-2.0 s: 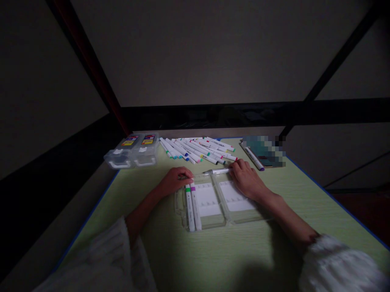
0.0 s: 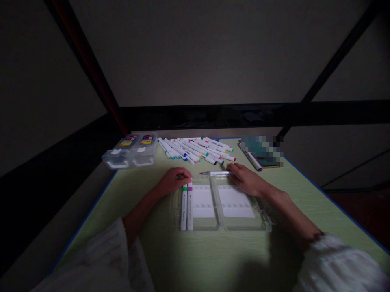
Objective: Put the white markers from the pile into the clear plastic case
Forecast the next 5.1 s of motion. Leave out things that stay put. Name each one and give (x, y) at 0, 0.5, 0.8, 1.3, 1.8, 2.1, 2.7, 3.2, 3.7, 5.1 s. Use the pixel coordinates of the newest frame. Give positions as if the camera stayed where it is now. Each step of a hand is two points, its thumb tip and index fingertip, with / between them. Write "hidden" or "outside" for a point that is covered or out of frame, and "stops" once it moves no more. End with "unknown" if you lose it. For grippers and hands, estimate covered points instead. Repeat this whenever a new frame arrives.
white marker with blue end and grey tip: (218, 173) (219, 171) (222, 162) (220, 161) (211, 166) (207, 168) (205, 171) (203, 174) (202, 187) (198, 198)
left hand: (191, 181)/(191, 181) (190, 181)/(191, 181) (190, 180)/(191, 181) (190, 182)/(191, 182) (190, 174)/(192, 174) (191, 176)/(196, 167) (192, 179)/(196, 163) (191, 178)/(196, 162) (192, 179)/(197, 168) (194, 183)/(198, 180)
right hand: (232, 177)/(227, 174) (231, 174)/(228, 169) (233, 168)/(230, 165) (232, 170)/(226, 166) (227, 179)/(218, 170) (225, 182)/(215, 173) (219, 186)/(209, 174) (213, 194)/(206, 190) (205, 217)/(196, 196) (198, 229)/(194, 213)

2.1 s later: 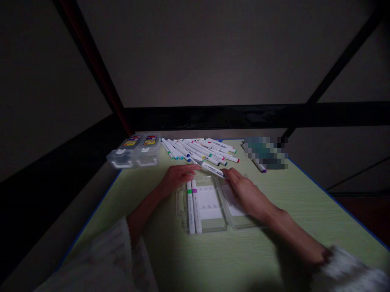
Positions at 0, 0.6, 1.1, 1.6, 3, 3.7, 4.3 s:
white marker with blue end and grey tip: (211, 169) (208, 171) (207, 175) (205, 187) (202, 199) (202, 203) (201, 204)
left hand: (195, 177)/(200, 167) (195, 179)/(199, 164) (195, 178)/(199, 163) (196, 180)/(200, 169) (197, 183)/(201, 181) (197, 183)/(200, 184) (198, 184)/(199, 185)
right hand: (228, 183)/(219, 174) (223, 187)/(212, 175) (216, 195)/(209, 191) (209, 218)/(199, 196) (202, 230)/(198, 214) (203, 237)/(199, 220) (204, 236)/(198, 218)

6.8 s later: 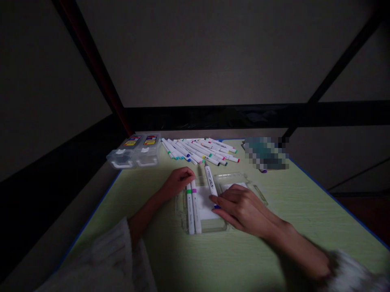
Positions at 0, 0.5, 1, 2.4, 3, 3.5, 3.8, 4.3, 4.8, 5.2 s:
white marker with blue end and grey tip: (211, 183) (245, 157) (249, 160) (248, 159) (248, 155) stops
open clear plastic case: (223, 202) (223, 202) (223, 202) (222, 202) (215, 193) stops
right hand: (215, 211)/(210, 201) (244, 172)/(241, 165) (251, 170)/(247, 165) (258, 173)/(249, 170) (256, 173)/(248, 171) (254, 172)/(245, 170) (251, 171)/(243, 169) (236, 169)/(231, 165) (217, 156)/(224, 145) (215, 157)/(218, 148)

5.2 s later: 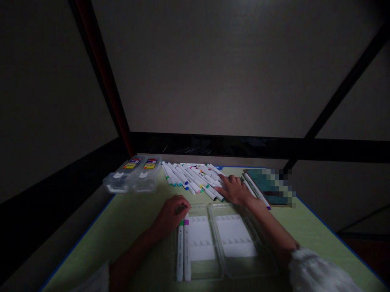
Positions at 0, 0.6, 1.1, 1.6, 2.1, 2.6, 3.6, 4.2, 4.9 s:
white marker with pink end: hidden (212, 173) (212, 173) (219, 175) (224, 181) (228, 182) (206, 211) (203, 214) (205, 211)
left hand: (187, 209)/(190, 211) (189, 212)/(190, 214) (191, 213)/(192, 216) (191, 213)/(192, 217) (190, 214)/(192, 216) (190, 214)/(192, 216) (191, 208)/(192, 200) (189, 202)/(189, 200) (186, 200)/(184, 204)
right hand: (216, 186)/(220, 176) (209, 189)/(212, 178) (204, 192)/(208, 179) (212, 185)/(214, 175) (229, 187)/(224, 175) (230, 186)/(227, 181) (221, 228)/(213, 219) (218, 228)/(213, 223) (222, 220)/(224, 222)

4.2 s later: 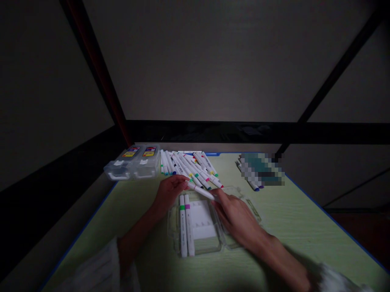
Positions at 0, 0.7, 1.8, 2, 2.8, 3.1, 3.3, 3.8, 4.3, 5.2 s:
white marker with pink end: (202, 191) (204, 189) (203, 192) (203, 192) (198, 194) (197, 199) (196, 202) (194, 206) (192, 209) (194, 220)
left hand: (189, 182)/(188, 181) (186, 181)/(184, 185) (187, 181)/(184, 184) (187, 182)/(185, 184) (182, 178)/(180, 181) (182, 177)/(181, 180) (184, 178)/(182, 181) (185, 179)/(184, 180) (189, 184)/(186, 185) (193, 196)/(193, 196)
right hand: (216, 203)/(211, 199) (219, 196)/(221, 199) (217, 198)/(218, 203) (217, 197)/(218, 203) (217, 210)/(201, 194) (211, 220)/(205, 220) (209, 224)/(206, 225) (208, 231)/(200, 229) (203, 239)/(195, 233) (196, 259)/(194, 242)

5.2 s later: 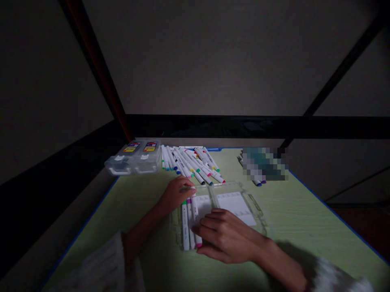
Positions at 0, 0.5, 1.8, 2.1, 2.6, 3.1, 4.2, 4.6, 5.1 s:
right hand: (197, 253)/(195, 236) (197, 250)/(195, 238) (198, 246)/(205, 243) (198, 245)/(205, 243) (199, 243)/(206, 244) (198, 241)/(205, 244) (212, 212)/(217, 216) (219, 194)/(220, 198) (221, 184)/(221, 180)

